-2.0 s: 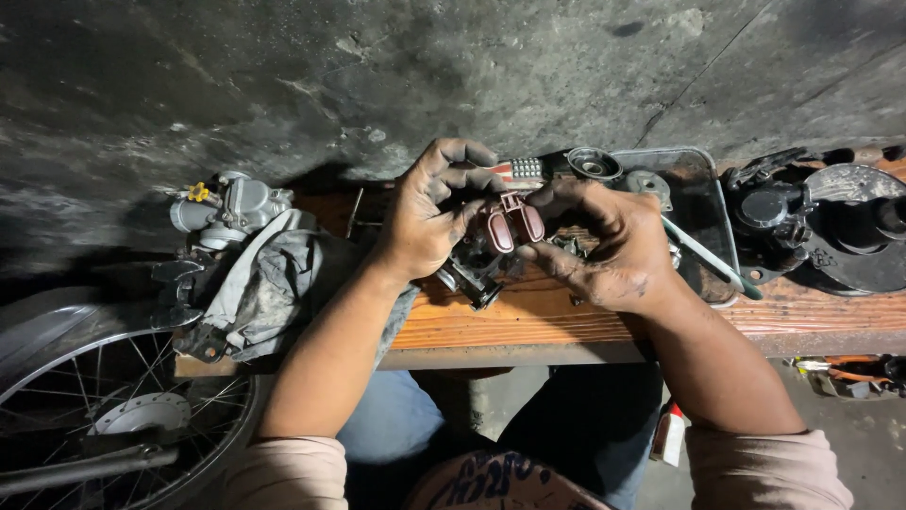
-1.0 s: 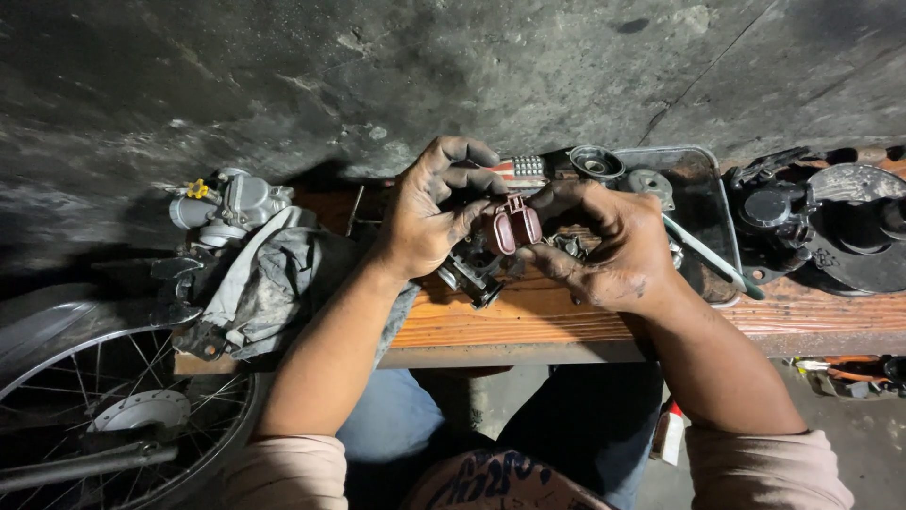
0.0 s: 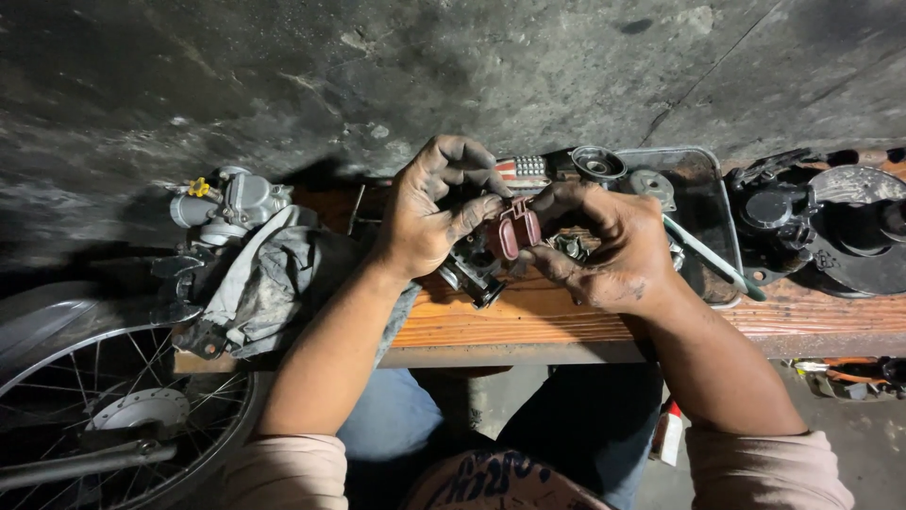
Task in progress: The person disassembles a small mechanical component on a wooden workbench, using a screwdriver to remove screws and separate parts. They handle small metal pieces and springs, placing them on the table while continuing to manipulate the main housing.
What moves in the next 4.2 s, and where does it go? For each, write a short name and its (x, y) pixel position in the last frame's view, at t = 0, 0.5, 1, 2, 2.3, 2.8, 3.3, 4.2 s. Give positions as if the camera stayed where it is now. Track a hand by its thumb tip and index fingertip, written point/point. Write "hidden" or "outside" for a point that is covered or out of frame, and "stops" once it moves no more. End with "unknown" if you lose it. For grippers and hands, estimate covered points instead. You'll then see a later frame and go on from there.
reddish-brown carburetor float: (517, 229) (515, 228) (514, 223) (537, 195) (545, 195) hidden hidden hidden
left hand: (498, 195)/(486, 154) (498, 196)/(486, 155) (502, 192)/(482, 163) (508, 191)/(495, 176) (510, 198)/(500, 180) (517, 216)/(515, 202) (518, 219)/(516, 202) (536, 233)/(536, 217)
right hand: (525, 246)/(535, 214) (527, 246)/(534, 212) (531, 241)/(534, 215) (550, 219)/(561, 191) (573, 225)/(585, 188) (651, 208)/(670, 181) (648, 212)/(677, 166) (566, 243)/(567, 232)

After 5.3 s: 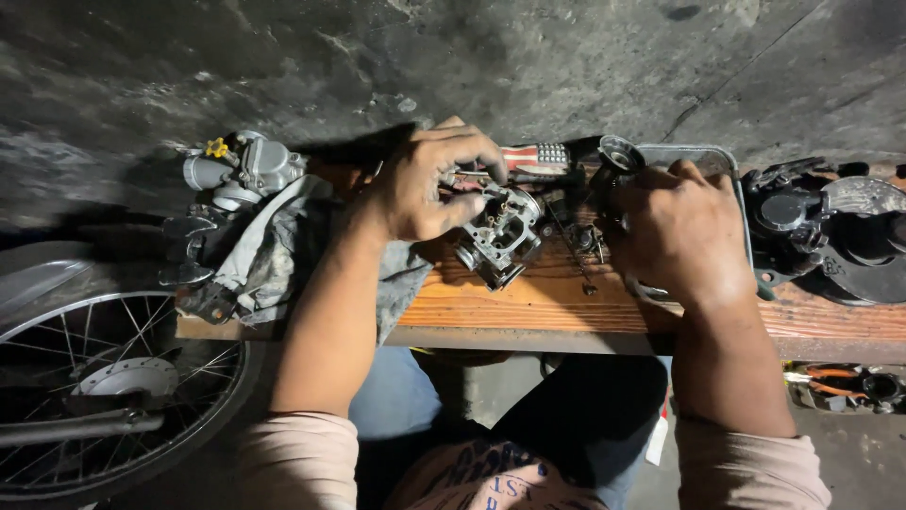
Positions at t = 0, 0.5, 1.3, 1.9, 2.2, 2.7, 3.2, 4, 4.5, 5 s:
red-handled pliers: (443, 175) (443, 175) (443, 175) (443, 175) (443, 175) (443, 175) (443, 175) (443, 175) (438, 163) (397, 127)
left hand: (478, 198)/(499, 176) (493, 226)/(516, 202) (449, 142)/(452, 139) (476, 172)/(481, 167) (488, 177)/(494, 177) (483, 172)/(492, 163) (455, 141)/(462, 140) (410, 180)/(395, 171) (411, 152)/(418, 143) (377, 102)/(369, 90)
right hand: (610, 232)/(624, 218) (685, 146)/(698, 142) (664, 149)/(681, 141) (645, 160)/(660, 143) (607, 169)/(615, 164) (577, 171)/(576, 143) (597, 160)/(603, 140) (553, 178)/(555, 158) (552, 188)/(554, 166) (553, 174)/(570, 172)

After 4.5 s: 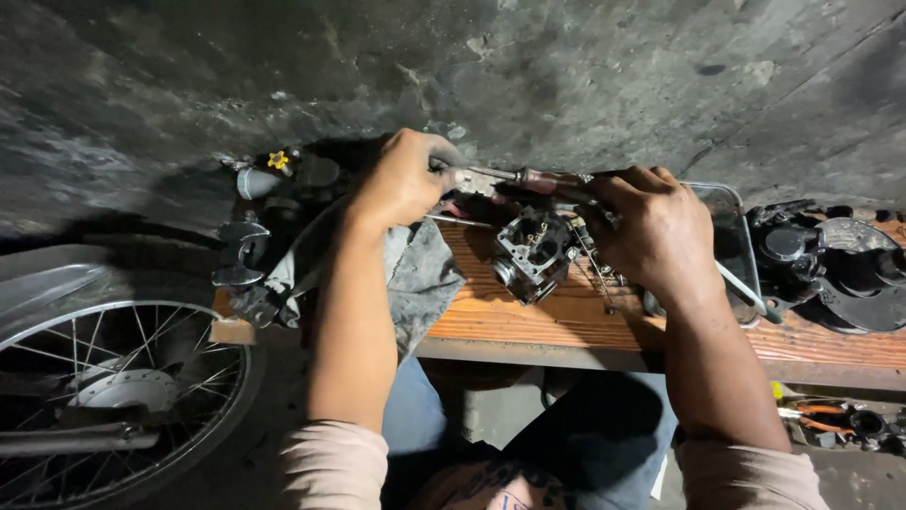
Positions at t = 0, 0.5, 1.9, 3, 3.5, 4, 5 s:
red-handled pliers: (478, 188) (465, 152) (587, 220) (585, 235) (579, 232) (583, 220) (543, 181)
left hand: (455, 177)/(461, 170) (450, 129)/(447, 119) (544, 219)/(560, 197) (531, 303)/(564, 205) (527, 294)/(566, 209) (522, 297)/(559, 206) (521, 178)/(527, 155)
right hand: (588, 215)/(591, 195) (590, 203)/(605, 202) (617, 250)/(618, 234) (614, 274)/(621, 258) (617, 252)/(614, 235) (612, 223)/(609, 206) (572, 186)/(588, 186)

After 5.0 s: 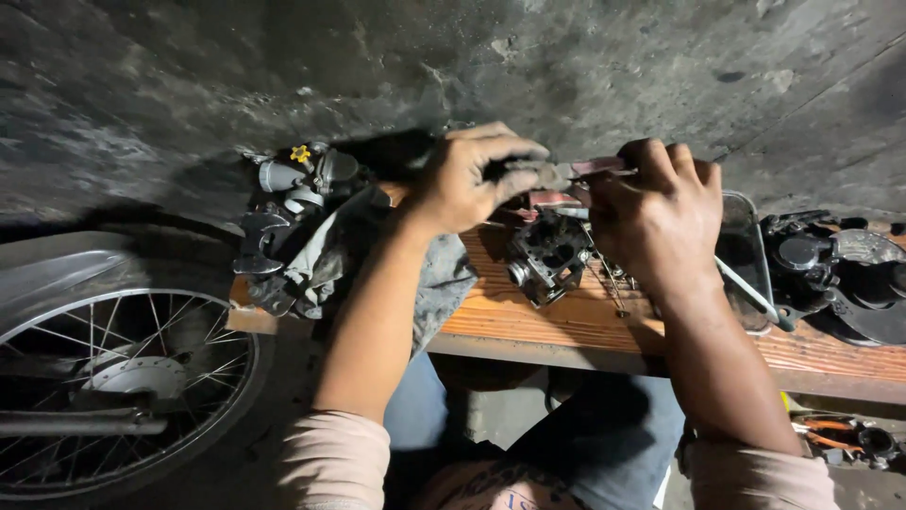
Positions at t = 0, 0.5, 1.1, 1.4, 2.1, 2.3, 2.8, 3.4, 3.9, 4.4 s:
red-handled pliers: (559, 181) (525, 186) (511, 192) (521, 196) hidden hidden hidden hidden hidden hidden
left hand: (539, 177)/(545, 155) (498, 180)/(502, 169) (482, 190)/(487, 183) (490, 191)/(489, 181) (554, 243)/(561, 223) (562, 242)/(566, 227) (562, 240)/(556, 228) (566, 242)/(562, 230) (569, 240)/(575, 227) (571, 241)/(565, 223)
right hand: (588, 187)/(604, 188) (592, 201)/(582, 195) (590, 213)/(582, 198) (617, 196)/(610, 188) (626, 235)/(640, 236) (631, 232)/(642, 236) (631, 233)/(633, 229) (633, 242)/(638, 236) (629, 242)/(639, 226) (649, 210)/(633, 163)

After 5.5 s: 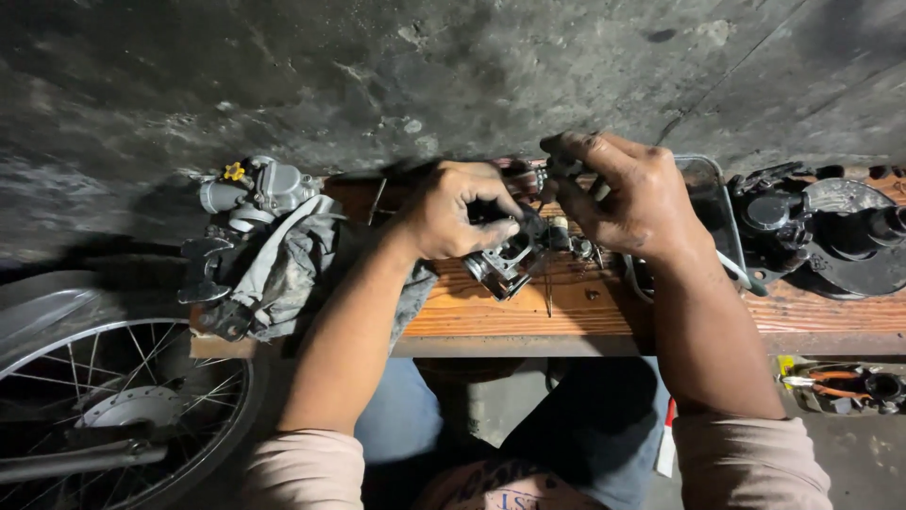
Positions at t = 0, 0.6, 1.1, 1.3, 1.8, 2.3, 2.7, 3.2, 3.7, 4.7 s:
right hand: (554, 182)/(555, 152) (552, 184)/(547, 147) (551, 186)/(541, 142) (551, 190)/(541, 144) (549, 191)/(539, 146) (553, 190)/(541, 141) (552, 193)/(539, 140) (547, 193)/(536, 142) stops

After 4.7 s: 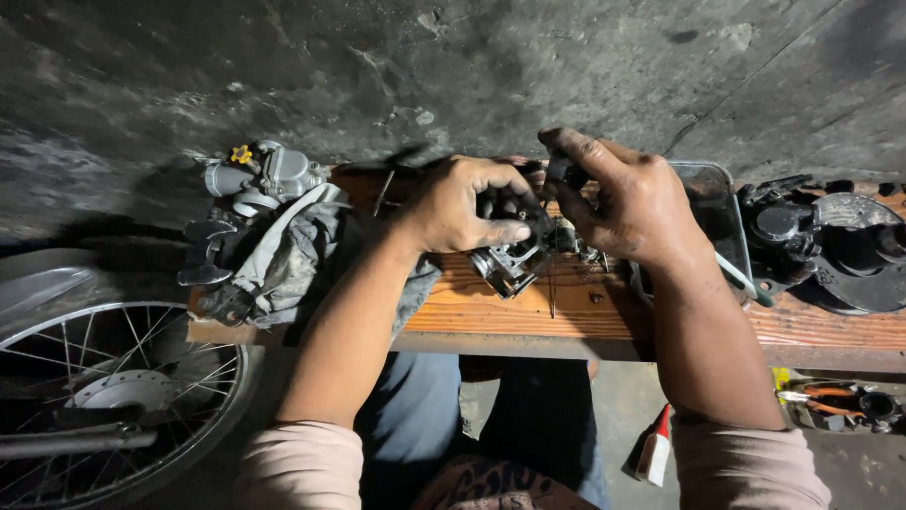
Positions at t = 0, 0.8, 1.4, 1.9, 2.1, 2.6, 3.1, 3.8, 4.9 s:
open metal carburetor body: (510, 256) (510, 256) (510, 256) (511, 255) (516, 254) (532, 253) stops
dark-handled screwdriver: (556, 173) (557, 172) (556, 172) (557, 172) (559, 171) (563, 167) (598, 161) (587, 172) (573, 172)
left hand: (534, 231)/(530, 206) (525, 230)/(529, 206) (540, 226)/(537, 206) (546, 224)/(536, 206) (549, 219)/(541, 202) (543, 203)/(544, 189) (571, 234)/(571, 228) (646, 260)/(638, 273) (514, 206)/(526, 195)
right hand: (558, 190)/(545, 137) (561, 191)/(547, 135) (560, 193)/(550, 139) (561, 191)/(551, 139) (564, 189)/(555, 136) (568, 186)/(559, 131) (601, 167)/(601, 137) (607, 167)/(606, 136) (571, 186)/(573, 144)

